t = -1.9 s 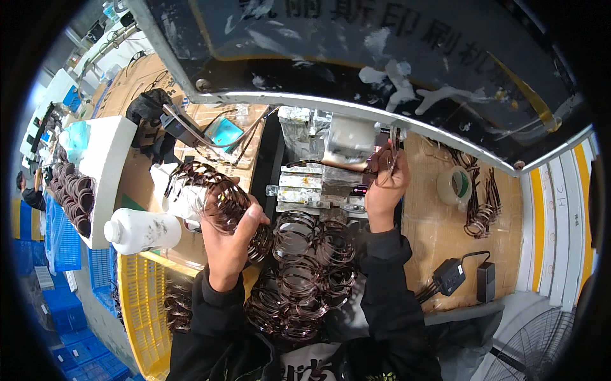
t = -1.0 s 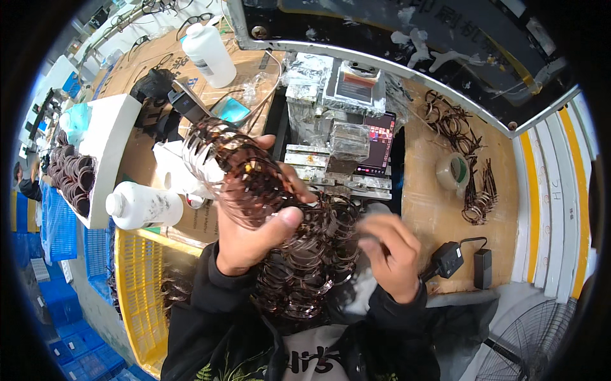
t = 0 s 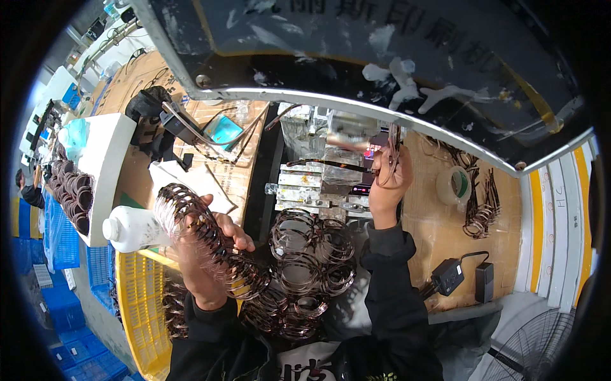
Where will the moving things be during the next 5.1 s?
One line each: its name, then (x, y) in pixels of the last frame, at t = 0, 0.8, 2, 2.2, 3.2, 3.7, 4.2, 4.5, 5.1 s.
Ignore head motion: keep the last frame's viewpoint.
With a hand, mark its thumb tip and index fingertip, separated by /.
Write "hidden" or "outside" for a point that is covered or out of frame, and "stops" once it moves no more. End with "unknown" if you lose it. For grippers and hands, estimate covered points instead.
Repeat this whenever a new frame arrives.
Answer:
bunch of tortoiseshell eyeglass frames: (212, 241) (242, 237) (154, 353) (165, 348) hidden hidden hidden hidden hidden
tortoiseshell eyeglass frame: (387, 162) (302, 256) hidden hidden hidden hidden hidden hidden hidden
tortoiseshell eyeglass frame: hidden hidden hidden hidden (314, 229) (437, 218) (380, 180) (360, 192) (237, 184)
left hand: (174, 236)/(213, 193) (187, 271)/(248, 197) (161, 341)/(159, 342) (175, 339)/(174, 343) (161, 336)/(167, 340) (162, 291)/(158, 284) (256, 231)/(256, 211) (312, 256)/(302, 194) (252, 199)/(253, 171)
right hand: (386, 150)/(383, 147) (334, 254)/(325, 244) (403, 255)/(410, 239) (403, 256)/(411, 241) (340, 236)/(343, 223) (420, 206)/(418, 200) (377, 162)/(373, 155) (367, 181)/(364, 171) (332, 216)/(341, 219)

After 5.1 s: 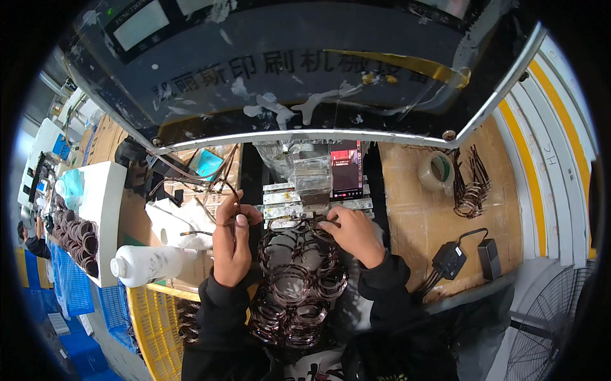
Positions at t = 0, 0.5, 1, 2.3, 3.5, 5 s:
bunch of tortoiseshell eyeglass frames: hidden hidden hidden (221, 200) (248, 221) (239, 229)
tortoiseshell eyeglass frame: (304, 229) (383, 188) (346, 168) hidden hidden hidden
left hand: (242, 216)/(240, 192) (236, 218)/(235, 198) (198, 214)/(242, 189) (242, 213)/(235, 191) (297, 269)/(274, 220) (295, 248)/(261, 197)
right hand: (322, 221)/(332, 222) (394, 179)/(379, 179) (355, 167)/(348, 158) (382, 159)/(369, 155) (350, 292)/(351, 282) (321, 240)/(319, 229)

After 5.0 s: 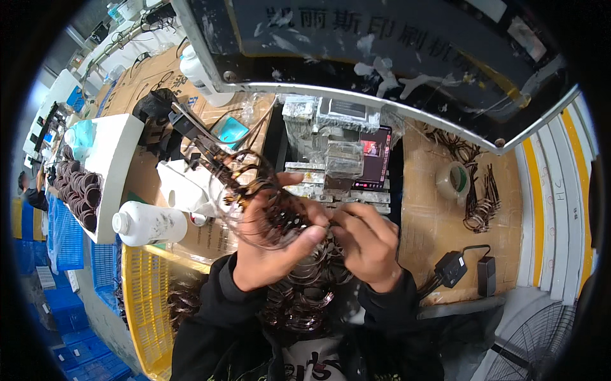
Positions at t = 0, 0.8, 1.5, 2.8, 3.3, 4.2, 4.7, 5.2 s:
bunch of tortoiseshell eyeglass frames: (263, 202) (238, 196) (250, 188) (236, 197) (248, 196) (231, 207) (231, 211) (255, 207)
tortoiseshell eyeglass frame: hidden (397, 167) (335, 210) hidden hidden hidden hidden hidden
tortoiseshell eyeglass frame: hidden hidden hidden (388, 158) (347, 203) hidden hidden hidden
tortoiseshell eyeglass frame: hidden hidden hidden hidden hidden (327, 220) (384, 155) (321, 228)
left hand: (318, 231)/(291, 172) (261, 201)/(244, 173) (210, 193)/(269, 163) (262, 206)/(241, 167) (224, 186)/(253, 162) (193, 192)/(227, 159) (189, 193)/(228, 164) (206, 179)/(264, 161)
right hand: (339, 228)/(339, 216) (403, 161)/(398, 153) (370, 197)/(370, 187) (398, 151)/(385, 148) (384, 186)/(378, 180) (352, 207)/(352, 204) (388, 149)/(376, 146) (367, 215)/(366, 200)

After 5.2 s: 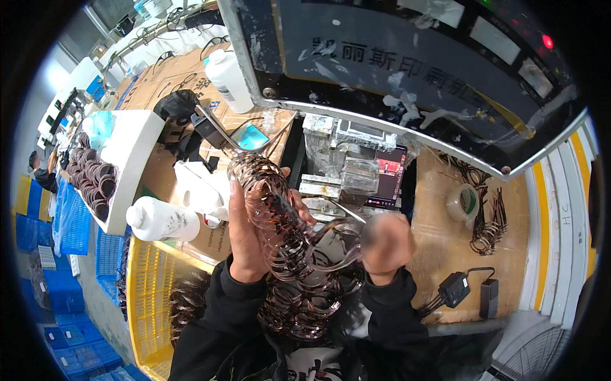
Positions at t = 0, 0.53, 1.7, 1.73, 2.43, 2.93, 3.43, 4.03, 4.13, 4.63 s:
bunch of tortoiseshell eyeglass frames: (272, 214) (267, 210) (252, 211) (253, 212) (282, 233) (278, 239) (166, 310) (186, 344) (188, 342) (191, 336)
tortoiseshell eyeglass frame: hidden (336, 235) (400, 170) (400, 171) (321, 266) hidden hidden hidden hidden hidden
left hand: (227, 184)/(285, 172) (231, 207)/(269, 161) (201, 216)/(251, 156) (196, 213)/(252, 157) (227, 236)/(295, 182) (286, 294)/(282, 193) (187, 327)/(166, 289) (192, 337)/(192, 344) (191, 335)/(192, 340) (190, 336)/(194, 337)
right hand: (379, 230)/(379, 217) (354, 224)/(355, 214) (399, 174)/(398, 163) (397, 176)/(397, 165) (347, 262)/(351, 249) (333, 271)/(338, 275) (381, 263)/(374, 258) (403, 262)/(405, 250) (403, 265)/(406, 251) (371, 256)/(373, 244)

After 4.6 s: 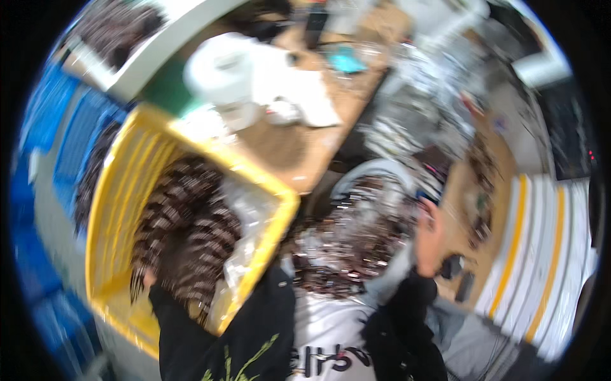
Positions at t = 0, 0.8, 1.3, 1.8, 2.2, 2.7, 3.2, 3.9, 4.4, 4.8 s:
bunch of tortoiseshell eyeglass frames: hidden hidden hidden hidden hidden hidden (426, 113) (392, 122) (428, 153) (395, 121)
tortoiseshell eyeglass frame: hidden (477, 179) (458, 180) (412, 134) (392, 123) (409, 125) hidden hidden hidden hidden
tortoiseshell eyeglass frame: hidden (449, 204) (449, 204) (424, 211) (491, 171) (488, 158) hidden hidden hidden hidden
tortoiseshell eyeglass frame: hidden hidden hidden hidden (427, 186) (427, 186) (404, 187) (471, 155) hidden hidden
left hand: (148, 261)/(150, 263) (166, 218)/(163, 212) (429, 194)/(439, 155) (420, 147)/(414, 121) (398, 133)/(394, 114) (405, 102)/(416, 116) (438, 136)/(433, 109) (403, 123)/(397, 102) (459, 186)/(465, 133) (413, 139)/(408, 106)
right hand: (422, 215)/(423, 205) (478, 175)/(477, 167) (462, 173)/(464, 167) (424, 221)/(426, 217) (478, 170)/(476, 164) (468, 165)/(471, 157) (414, 193)/(413, 187) (465, 157)/(465, 147) (437, 195)/(448, 181) (426, 223)/(427, 218)

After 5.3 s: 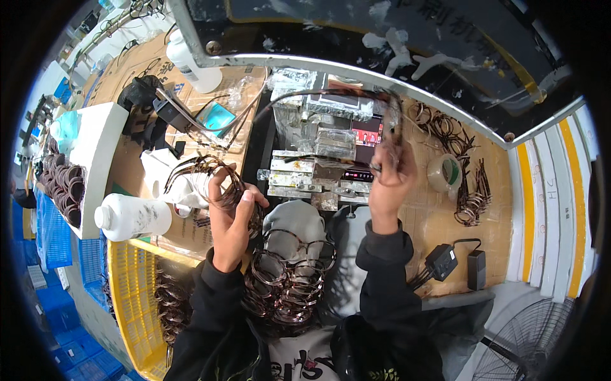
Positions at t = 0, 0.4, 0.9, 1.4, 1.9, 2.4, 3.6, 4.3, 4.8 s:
bunch of tortoiseshell eyeglass frames: (221, 189) (225, 186) (245, 208) (211, 191) (227, 197) (252, 199) (232, 207) (237, 212) (196, 200)
tortoiseshell eyeglass frame: (301, 248) (301, 248) (364, 238) (430, 225) (386, 137) (301, 213) hidden hidden hidden
tortoiseshell eyeglass frame: hidden hidden hidden (300, 246) (300, 246) hidden (386, 132) hidden hidden
left hand: (250, 194)/(236, 166) (234, 188)/(236, 159) (306, 230)/(258, 163) (240, 191)/(214, 155) (247, 198)/(235, 164) (267, 220)/(274, 159) (181, 188)/(243, 164) (280, 235)/(232, 163) (214, 201)/(184, 162)
right hand: (387, 148)/(384, 140) (381, 141)/(379, 129) (316, 243)/(319, 226) (428, 229)/(421, 225) (380, 136)/(373, 132) (338, 210)/(336, 205) (380, 150)/(379, 146) (315, 248)/(323, 232) (391, 230)/(389, 227)

